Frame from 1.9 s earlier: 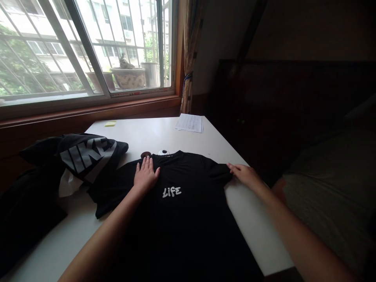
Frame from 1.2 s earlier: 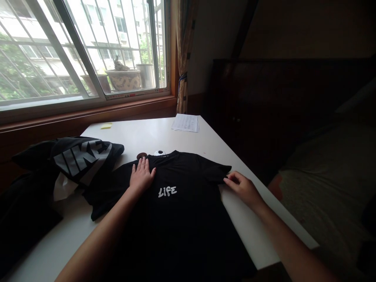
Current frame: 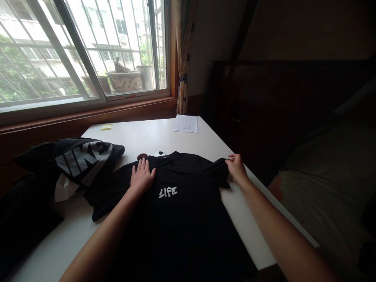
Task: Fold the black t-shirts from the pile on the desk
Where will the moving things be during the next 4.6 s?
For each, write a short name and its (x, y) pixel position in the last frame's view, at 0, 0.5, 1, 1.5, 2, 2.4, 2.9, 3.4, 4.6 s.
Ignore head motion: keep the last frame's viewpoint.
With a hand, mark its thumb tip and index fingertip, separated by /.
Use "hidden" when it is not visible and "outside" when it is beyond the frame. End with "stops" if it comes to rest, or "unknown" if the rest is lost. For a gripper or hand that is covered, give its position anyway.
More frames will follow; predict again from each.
left hand: (154, 169)/(147, 161) (193, 174)/(194, 165) (200, 172)/(197, 162) (187, 166)/(191, 160) (188, 167)/(188, 155) (183, 164)/(187, 156) (187, 162)/(187, 156) (194, 158)/(192, 151) (191, 173)/(186, 151)
right hand: (225, 160)/(229, 156) (222, 166)/(226, 159) (220, 165)/(223, 159) (201, 186)/(193, 177) (220, 192)/(213, 184) (219, 189)/(217, 189) (221, 191)/(217, 189) (216, 194)/(212, 194) (216, 197)/(211, 195)

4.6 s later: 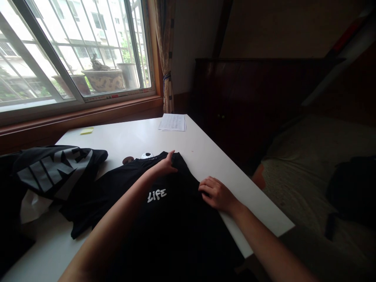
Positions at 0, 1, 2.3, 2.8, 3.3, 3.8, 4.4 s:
left hand: (179, 172)/(173, 150) (172, 162)/(175, 153) (185, 172)/(189, 165) (184, 169)/(186, 158) (186, 176)/(187, 164) (186, 172)/(187, 160) (194, 185)/(197, 172)
right hand: (204, 193)/(199, 192) (201, 197)/(198, 194) (201, 196)/(195, 195) (200, 202)/(194, 200) (195, 210)/(185, 190) (211, 214)/(201, 201) (208, 189)/(208, 187)

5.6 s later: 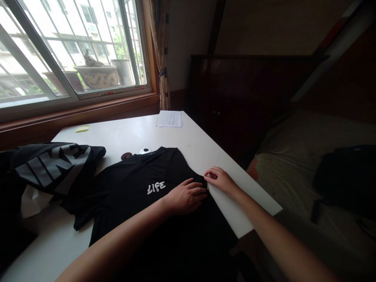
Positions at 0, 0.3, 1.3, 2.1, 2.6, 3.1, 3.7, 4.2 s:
left hand: (201, 205)/(208, 198) (200, 205)/(207, 200) (200, 206)/(208, 201) (201, 203)/(210, 196) (199, 201)/(206, 196) (194, 189)/(196, 184) (187, 170)/(186, 159) (187, 165)/(183, 153)
right hand: (205, 177)/(205, 177) (205, 177)/(205, 177) (206, 175)/(205, 176) (206, 174)/(204, 175) (204, 178)/(205, 176) (206, 177)/(200, 175) (207, 182)/(198, 179) (204, 187)/(196, 183)

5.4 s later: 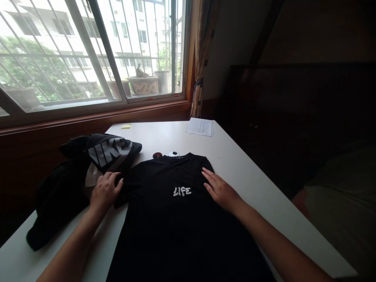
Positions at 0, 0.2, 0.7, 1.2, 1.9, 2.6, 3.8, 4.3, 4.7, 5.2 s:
black t-shirt with white LIFE print: (183, 215) (183, 215) (186, 215) (183, 217) (188, 215) (188, 214) (186, 206) (186, 207) (185, 209) (186, 211)
left hand: (123, 179)/(121, 174) (117, 180)/(109, 176) (125, 182)/(123, 175) (129, 171)/(126, 160) (144, 209)/(144, 195) (137, 204)/(143, 202) (133, 209)/(140, 206) (135, 210)/(139, 208) (137, 210)/(142, 205) (141, 204)/(142, 203)
right hand: (206, 184)/(201, 173) (196, 184)/(196, 171) (203, 186)/(201, 171) (187, 180)/(183, 174) (164, 178)/(167, 166) (158, 166)/(160, 160) (151, 163)/(149, 158) (151, 161)/(151, 158) (149, 177)/(148, 171) (158, 173)/(154, 166)

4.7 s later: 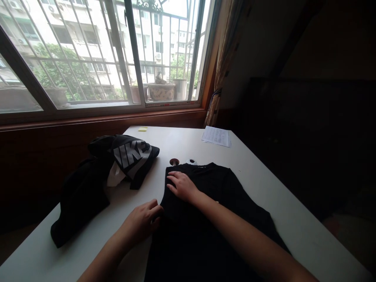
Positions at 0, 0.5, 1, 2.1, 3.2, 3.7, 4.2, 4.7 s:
black t-shirt with white LIFE print: (209, 225) (211, 228) (215, 233) (202, 206) (207, 210) (207, 210) (207, 210) (208, 216)
left hand: (157, 218)/(162, 214) (162, 213)/(163, 211) (176, 210)/(177, 198) (174, 176)/(172, 165) (197, 202)/(199, 187) (185, 240)/(193, 217) (165, 241)/(174, 231) (160, 238)/(164, 238)
right hand: (168, 184)/(167, 177) (178, 181)/(174, 173) (234, 193)/(228, 187) (219, 171)/(218, 163) (244, 216)/(239, 196) (263, 251)/(256, 221) (285, 256)/(283, 250) (295, 270)/(302, 279)

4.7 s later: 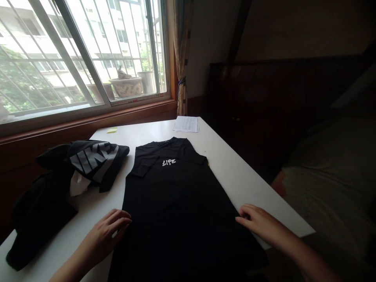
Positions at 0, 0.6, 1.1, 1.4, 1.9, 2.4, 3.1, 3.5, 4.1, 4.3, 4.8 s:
black t-shirt with white LIFE print: (175, 196) (195, 194) (197, 195) (197, 195) (197, 194) (197, 195) (184, 201) (177, 204) stops
left hand: (127, 226)/(133, 225) (150, 223)/(161, 216) (151, 193)/(155, 180) (149, 195)/(154, 181) (145, 161)/(143, 155) (138, 162)/(136, 155) (100, 242)/(101, 227) (97, 240)/(98, 227) (132, 175)/(134, 169) (130, 181)/(132, 174) (134, 173)/(138, 168)
right hand: (237, 216)/(243, 221) (235, 196)/(232, 183) (236, 192)/(237, 178) (239, 186)/(239, 173) (243, 183)/(243, 173) (246, 182)/(250, 184) (214, 159)/(217, 160) (196, 152)/(195, 152) (209, 167)/(206, 161) (213, 167)/(209, 162) (195, 160)/(191, 160)

